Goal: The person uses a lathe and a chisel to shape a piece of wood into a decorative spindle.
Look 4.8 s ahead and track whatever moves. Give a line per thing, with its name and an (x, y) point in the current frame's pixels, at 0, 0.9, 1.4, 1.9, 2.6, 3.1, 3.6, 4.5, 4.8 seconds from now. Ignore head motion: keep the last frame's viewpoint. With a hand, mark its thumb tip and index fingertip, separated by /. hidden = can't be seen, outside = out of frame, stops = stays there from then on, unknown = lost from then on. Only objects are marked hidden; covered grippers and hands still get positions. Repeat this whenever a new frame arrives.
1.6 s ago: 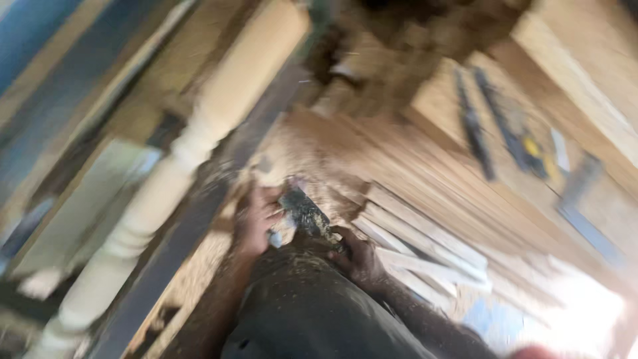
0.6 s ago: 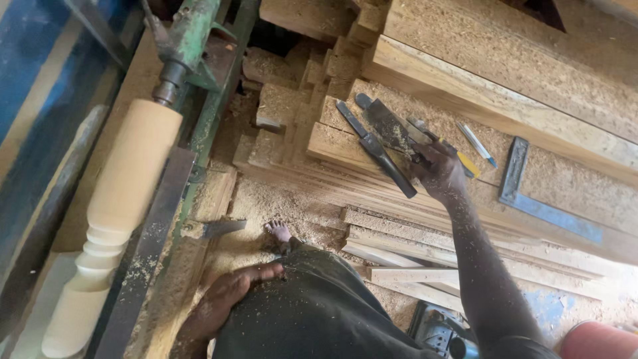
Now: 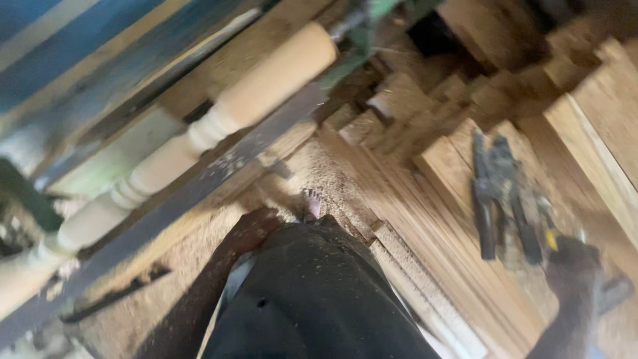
yellow-and-black handled chisel: (550, 235) (248, 164) (243, 158) (236, 156) (232, 156) (233, 156) (243, 158) (227, 151) (224, 151)
left hand: (278, 224)/(282, 217) (249, 163)/(266, 175) (244, 153)/(257, 163) (233, 151)/(251, 157) (228, 151)/(246, 161) (228, 150)/(250, 158) (238, 152)/(260, 165) (226, 158)/(222, 145) (221, 158)/(220, 146)
right hand: (554, 246)/(558, 240) (242, 174)/(246, 156) (244, 166)/(246, 148) (242, 168)/(241, 148) (238, 166)/(238, 147) (236, 167)/(236, 146) (243, 169)/(245, 149) (225, 171)/(234, 152) (217, 171)/(226, 152)

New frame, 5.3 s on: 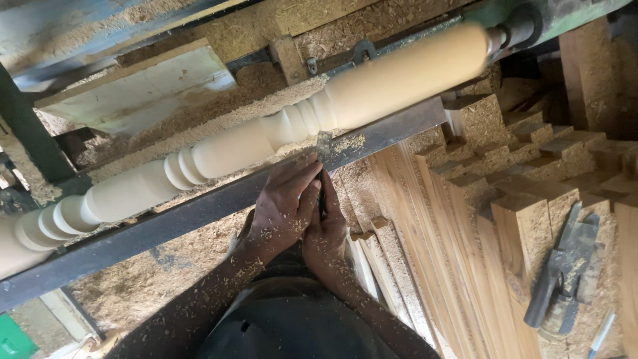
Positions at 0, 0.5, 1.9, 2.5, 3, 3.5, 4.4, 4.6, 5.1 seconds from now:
yellow-and-black handled chisel: (322, 174) (318, 172) (311, 167) (311, 167) (311, 170) (313, 174) (311, 179) (310, 182) (295, 191)
left hand: (315, 184)/(317, 162) (311, 183)/(313, 159) (311, 185)/(303, 164) (312, 185)/(302, 164) (312, 186)/(303, 165) (311, 190)/(306, 168) (309, 193)/(308, 175) (313, 193)/(311, 175) (300, 208)/(294, 180)
right hand: (313, 203)/(323, 172) (314, 200)/(319, 167) (316, 195)/(314, 165) (318, 197)/(314, 164) (313, 198)/(311, 167) (311, 202)/(313, 170) (298, 210)/(305, 177) (307, 211)/(304, 181) (305, 214)/(286, 188)

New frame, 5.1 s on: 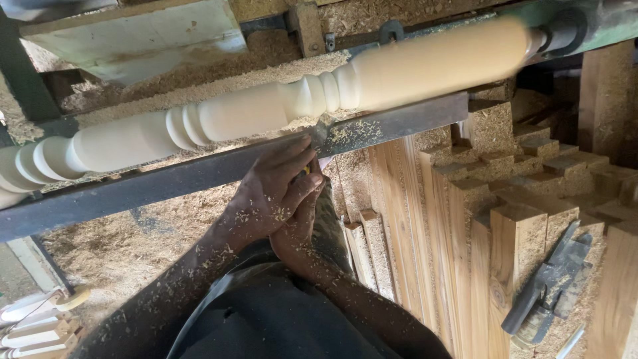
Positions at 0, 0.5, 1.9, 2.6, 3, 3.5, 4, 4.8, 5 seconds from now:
left hand: (316, 179)/(312, 150) (313, 177)/(310, 151) (323, 190)/(318, 160) (321, 189)/(316, 157) (321, 190)/(316, 156) (318, 189)/(312, 158) (317, 187)/(315, 158) (322, 191)/(318, 160) (321, 191)/(316, 159)
right hand: (317, 188)/(298, 158) (298, 183)/(298, 158) (324, 180)/(330, 151) (323, 182)/(329, 150) (325, 178)/(325, 148) (329, 175)/(325, 146) (321, 183)/(326, 152) (329, 180)/(330, 150) (331, 180)/(328, 150)

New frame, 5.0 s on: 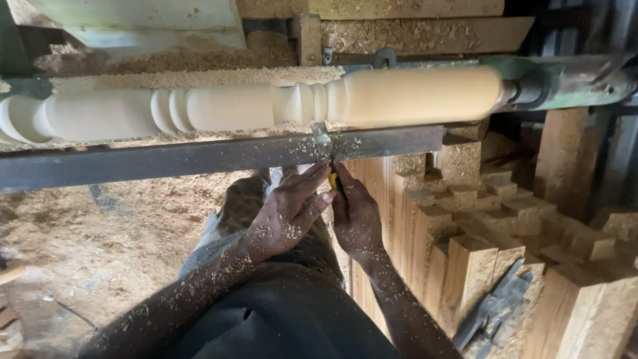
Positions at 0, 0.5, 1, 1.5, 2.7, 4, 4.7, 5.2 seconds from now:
yellow-and-black handled chisel: (331, 170) (325, 178) (232, 230) (213, 206) (229, 176) (191, 211) (66, 219) (77, 214)
left hand: (329, 198)/(327, 167) (324, 202)/(314, 171) (185, 189)/(211, 185) (190, 194)/(214, 192) (217, 153)/(236, 172) (166, 163)/(196, 186) (62, 198)/(97, 211) (77, 195)/(105, 213)
right hand: (336, 189)/(338, 160) (331, 192)/(331, 162) (247, 247)/(244, 218) (214, 236)/(216, 205) (226, 198)/(237, 170) (194, 234)/(196, 201) (50, 246)/(52, 210) (63, 239)/(67, 205)

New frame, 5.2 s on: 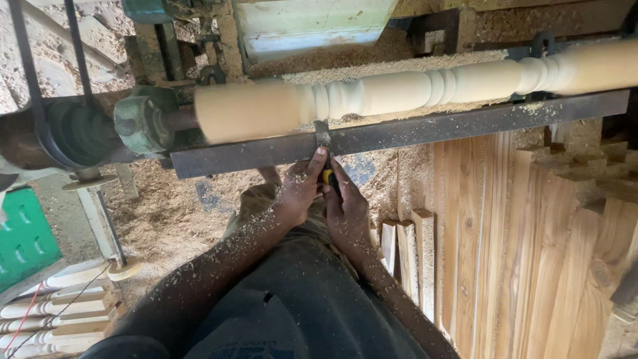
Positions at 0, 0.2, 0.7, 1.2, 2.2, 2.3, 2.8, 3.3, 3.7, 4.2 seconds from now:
yellow-and-black handled chisel: (326, 168) (329, 167) (333, 162) (334, 161) (334, 162) (333, 163) (330, 164) (322, 169) (303, 172) (309, 176)
left hand: (323, 153)/(328, 172) (323, 152)/(329, 172) (327, 151)/(332, 167) (330, 146)/(332, 168) (327, 153)/(322, 166) (328, 153)/(325, 170) (323, 153)/(327, 171) (317, 151)/(319, 165) (295, 169)/(297, 183) (293, 178)/(303, 179)
right hand: (327, 185)/(333, 156) (330, 184)/(335, 154) (341, 177)/(342, 150) (337, 179)/(341, 153) (338, 177)/(342, 147) (337, 181)/(341, 153) (337, 181)/(336, 154) (316, 185)/(327, 159) (292, 188)/(313, 156) (300, 198)/(313, 169)

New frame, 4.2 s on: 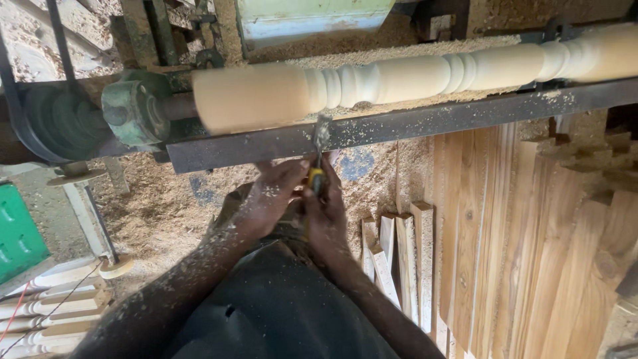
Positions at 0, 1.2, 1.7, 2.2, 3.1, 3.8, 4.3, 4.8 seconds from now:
yellow-and-black handled chisel: (317, 168) (328, 155) (323, 161) (320, 164) (326, 160) (333, 160) (323, 162) (321, 163)
left hand: (300, 169)/(309, 170) (308, 144)/(325, 164) (306, 142)/(321, 161) (310, 146)/(318, 155) (317, 149)/(321, 156) (324, 152)/(321, 163) (309, 158)/(297, 166) (314, 167)/(295, 156)
right hand: (309, 190)/(321, 160) (339, 167)/(333, 143) (329, 174)/(328, 149) (324, 180)/(328, 156) (331, 176)/(333, 151) (343, 177)/(341, 150) (326, 179)/(328, 151) (323, 183)/(329, 156)

